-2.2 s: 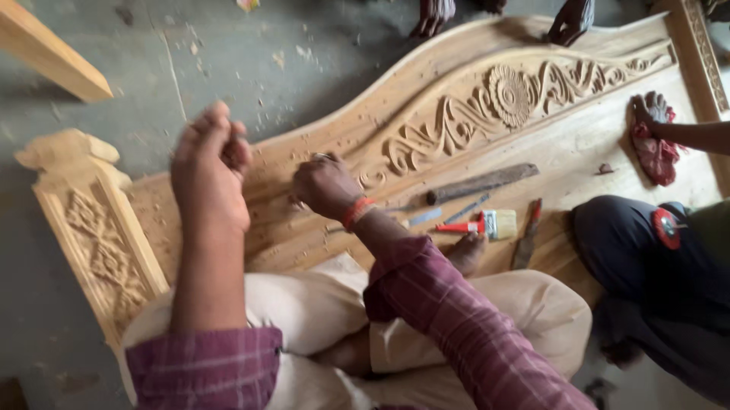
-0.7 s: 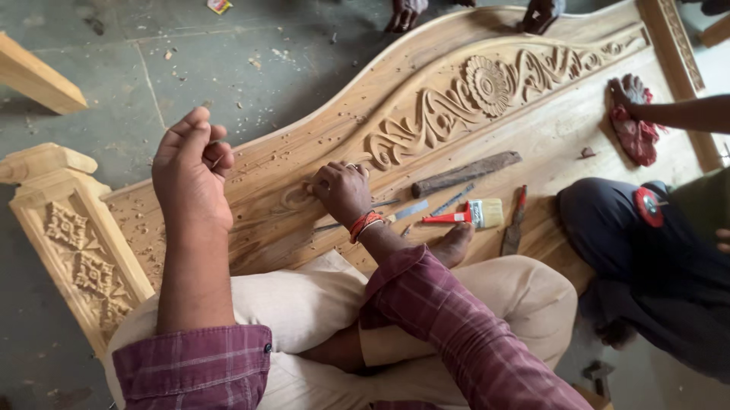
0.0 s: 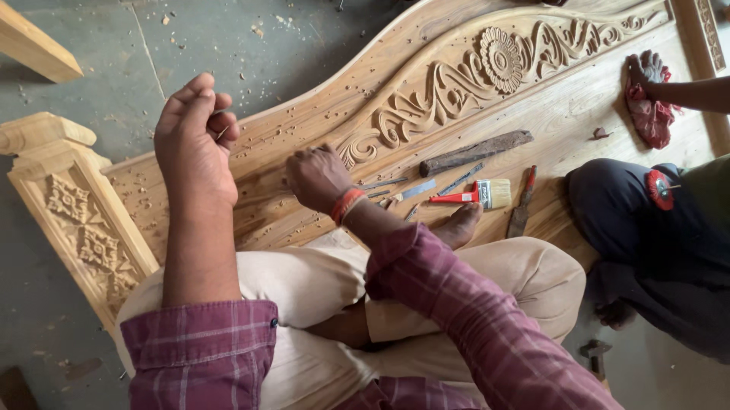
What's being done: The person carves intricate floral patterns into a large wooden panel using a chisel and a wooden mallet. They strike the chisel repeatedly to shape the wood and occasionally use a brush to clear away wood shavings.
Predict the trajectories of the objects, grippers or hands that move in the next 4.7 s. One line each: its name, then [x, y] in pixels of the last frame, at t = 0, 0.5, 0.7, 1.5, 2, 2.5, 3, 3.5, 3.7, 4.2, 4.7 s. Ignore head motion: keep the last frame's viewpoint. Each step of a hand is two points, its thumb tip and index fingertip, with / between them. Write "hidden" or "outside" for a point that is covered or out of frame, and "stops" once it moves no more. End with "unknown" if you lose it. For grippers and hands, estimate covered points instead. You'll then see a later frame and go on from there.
right hand: [289, 177]/[298, 179] [345, 157]/[348, 159] [323, 160]/[332, 162] [319, 154]/[334, 157] [338, 136]/[344, 142] [341, 139]/[355, 142] [318, 169]/[324, 171] [297, 174]/[304, 173] [292, 175]/[298, 172] [299, 173]/[304, 167] [314, 173]/[319, 169]

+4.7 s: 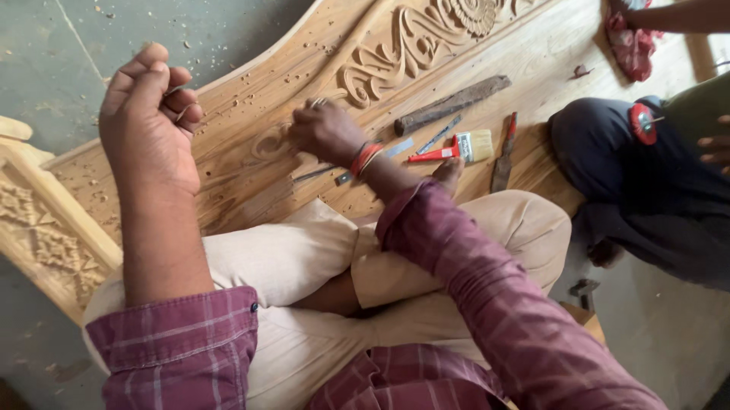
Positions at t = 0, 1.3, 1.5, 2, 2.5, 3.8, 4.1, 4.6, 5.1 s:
left hand: [160, 73]/[161, 58] [260, 138]/[250, 133] [277, 152]/[265, 149] [297, 142]/[285, 142] [299, 129]/[285, 130] [293, 145]/[282, 145] [247, 165]/[246, 163] [172, 196]/[184, 194] [229, 173]/[231, 173]
right hand: [291, 145]/[296, 140] [560, 90]/[554, 80] [523, 109]/[518, 105] [512, 136]/[505, 132] [514, 134]/[506, 131] [495, 149]/[493, 147] [490, 154]/[487, 152] [479, 164]/[477, 160] [476, 177]/[475, 168]

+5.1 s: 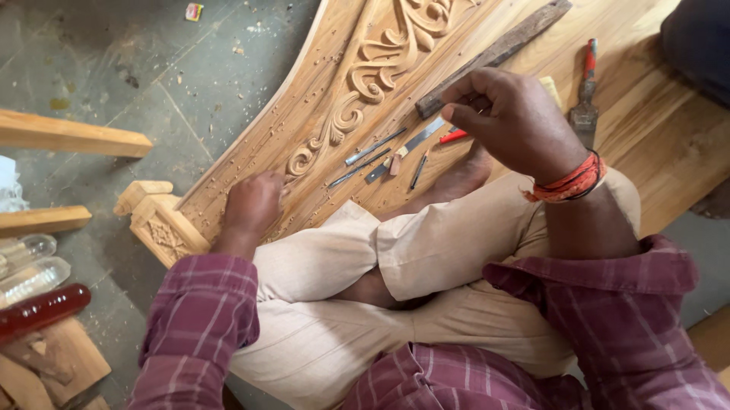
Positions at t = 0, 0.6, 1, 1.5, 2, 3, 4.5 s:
left hand: [275, 187]/[278, 187] [223, 210]/[222, 213] [325, 164]/[324, 165] [410, 187]/[397, 183] [427, 166]/[403, 179] [440, 193]/[441, 190] [390, 132]/[381, 130]
right hand: [445, 114]/[451, 103] [437, 81]/[444, 75] [400, 121]/[402, 117] [411, 92]/[409, 88] [431, 113]/[423, 109] [437, 104]/[445, 101] [471, 111]/[476, 109]

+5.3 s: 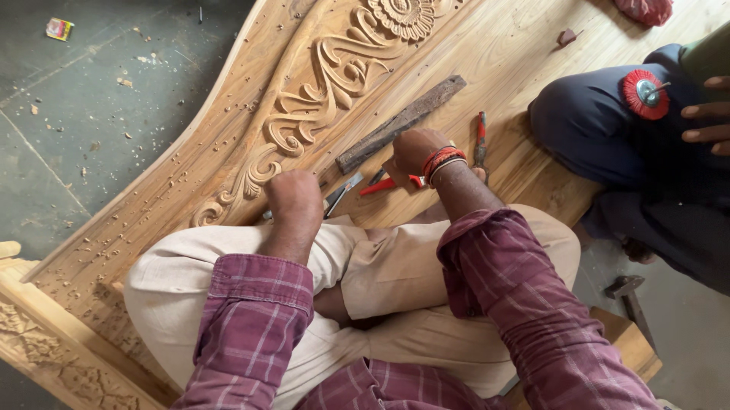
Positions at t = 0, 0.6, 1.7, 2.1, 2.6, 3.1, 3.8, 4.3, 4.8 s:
dark wooden mallet stick: [401, 124] [401, 124] [401, 124] [401, 124] [401, 124] [404, 140] [414, 92] [484, 77] [434, 204]
thin metal chisel: hidden hidden hidden hidden hidden hidden [272, 165] [246, 159] hidden
left hand: [306, 192]/[306, 195] [310, 188]/[310, 190] [279, 178]/[280, 183] [271, 217]/[273, 211] [277, 224]/[277, 228] [304, 216]/[302, 217] [280, 165]/[271, 151] [256, 152]/[255, 156] [256, 205]/[255, 207]
right hand: [401, 161]/[407, 161] [393, 158]/[409, 153] [415, 124]/[411, 125] [398, 114]/[389, 116] [429, 136]/[417, 118] [408, 129]/[406, 125] [420, 80]/[401, 93] [470, 90]/[463, 76] [425, 170]/[423, 163]

